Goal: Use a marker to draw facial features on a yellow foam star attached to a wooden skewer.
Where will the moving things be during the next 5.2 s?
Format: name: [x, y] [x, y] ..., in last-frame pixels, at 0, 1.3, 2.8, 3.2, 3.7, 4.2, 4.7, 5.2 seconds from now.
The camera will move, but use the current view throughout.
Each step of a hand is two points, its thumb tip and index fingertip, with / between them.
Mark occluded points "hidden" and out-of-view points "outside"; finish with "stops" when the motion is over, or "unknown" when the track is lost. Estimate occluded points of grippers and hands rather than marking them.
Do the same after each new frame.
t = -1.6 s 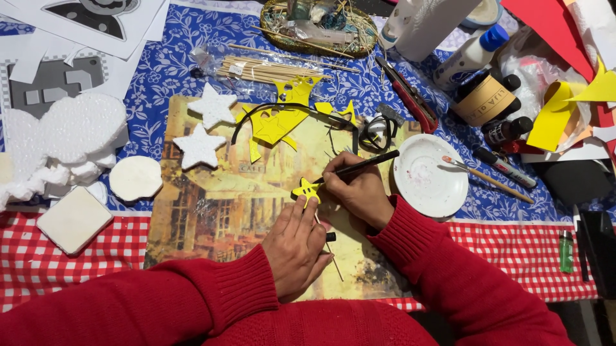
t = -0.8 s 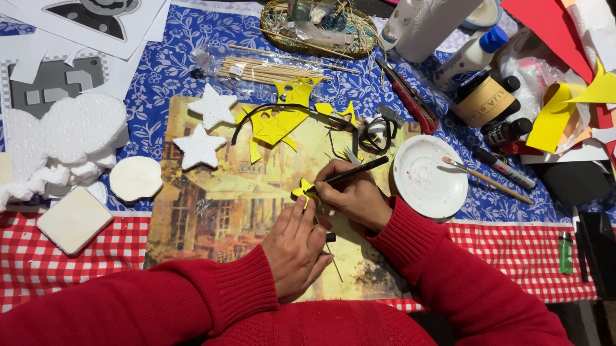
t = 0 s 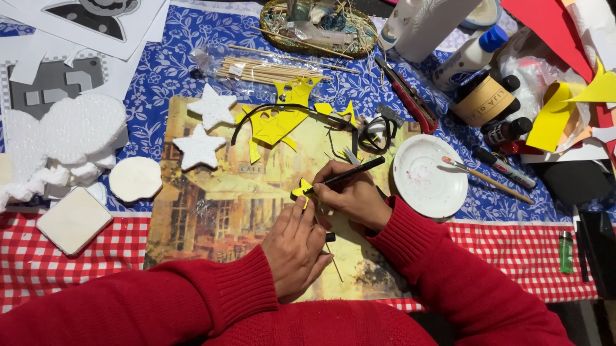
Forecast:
yellow foam star on a wooden skewer: [305, 192] [305, 192] [307, 191] [308, 190] [318, 181] [332, 187] [334, 185] [323, 189]
thin black marker: [348, 173] [348, 172] [364, 165] [380, 225] [354, 245] [357, 249] [361, 249] [363, 243]
black marker cap: [329, 237] [328, 236] [327, 236] [320, 228] [280, 201] [293, 193] [290, 189] [295, 187]
left hand: [331, 259]/[317, 227] [331, 258]/[317, 225] [329, 258]/[317, 224] [318, 237]/[313, 222] [296, 202]/[282, 208] [323, 211]/[299, 212] [325, 209]/[309, 193] [310, 204]/[300, 187]
right hand: [316, 188]/[317, 186] [316, 187]/[318, 185] [328, 176]/[330, 176] [357, 208]/[346, 188] [341, 234]/[351, 229] [330, 235]/[350, 235] [334, 239]/[354, 237] [350, 239]/[361, 228]

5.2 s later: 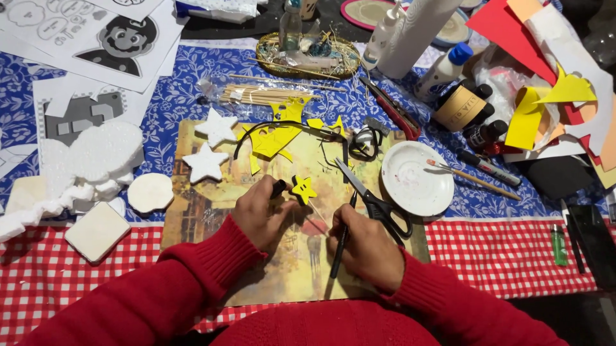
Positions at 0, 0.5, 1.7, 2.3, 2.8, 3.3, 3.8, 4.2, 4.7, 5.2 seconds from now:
yellow foam star on a wooden skewer: [303, 189] [296, 198] [294, 203] stops
thin black marker: [343, 237] [365, 186] [339, 199] [337, 199] [337, 198] [338, 200] [337, 200] [337, 199] [337, 199] [343, 197]
left hand: [292, 204]/[282, 189] [290, 211]/[275, 203] [294, 214]/[281, 191] stops
right hand: [330, 235]/[340, 223] [341, 182]/[327, 182] [309, 202]/[314, 201] [307, 203]/[314, 203] [307, 202]/[314, 202] [308, 203]/[314, 203] [308, 204]/[314, 203] [307, 203]/[314, 203] [308, 204]/[314, 203] [313, 201]/[320, 201]

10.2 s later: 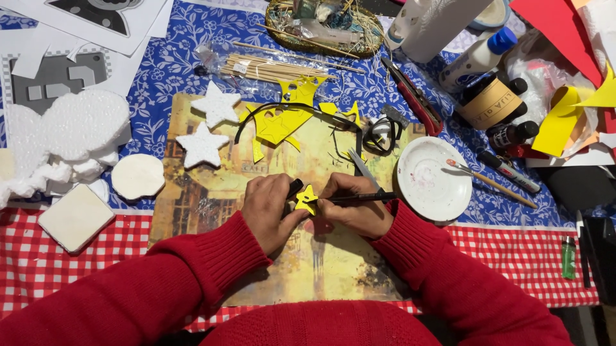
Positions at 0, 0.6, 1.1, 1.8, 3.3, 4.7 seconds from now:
thin black marker: [353, 198] [354, 199] [355, 198] [355, 197] [418, 179] [354, 218]
left hand: [307, 211]/[292, 190] [306, 212]/[292, 191] [306, 212]/[292, 191] [306, 214]/[291, 192] [306, 219]/[291, 187] [301, 222]/[298, 192]
right hand: [323, 204]/[328, 203] [322, 205]/[328, 204] [323, 204]/[329, 204] [324, 201]/[331, 201] [381, 162]/[389, 159] [322, 215]/[326, 213]

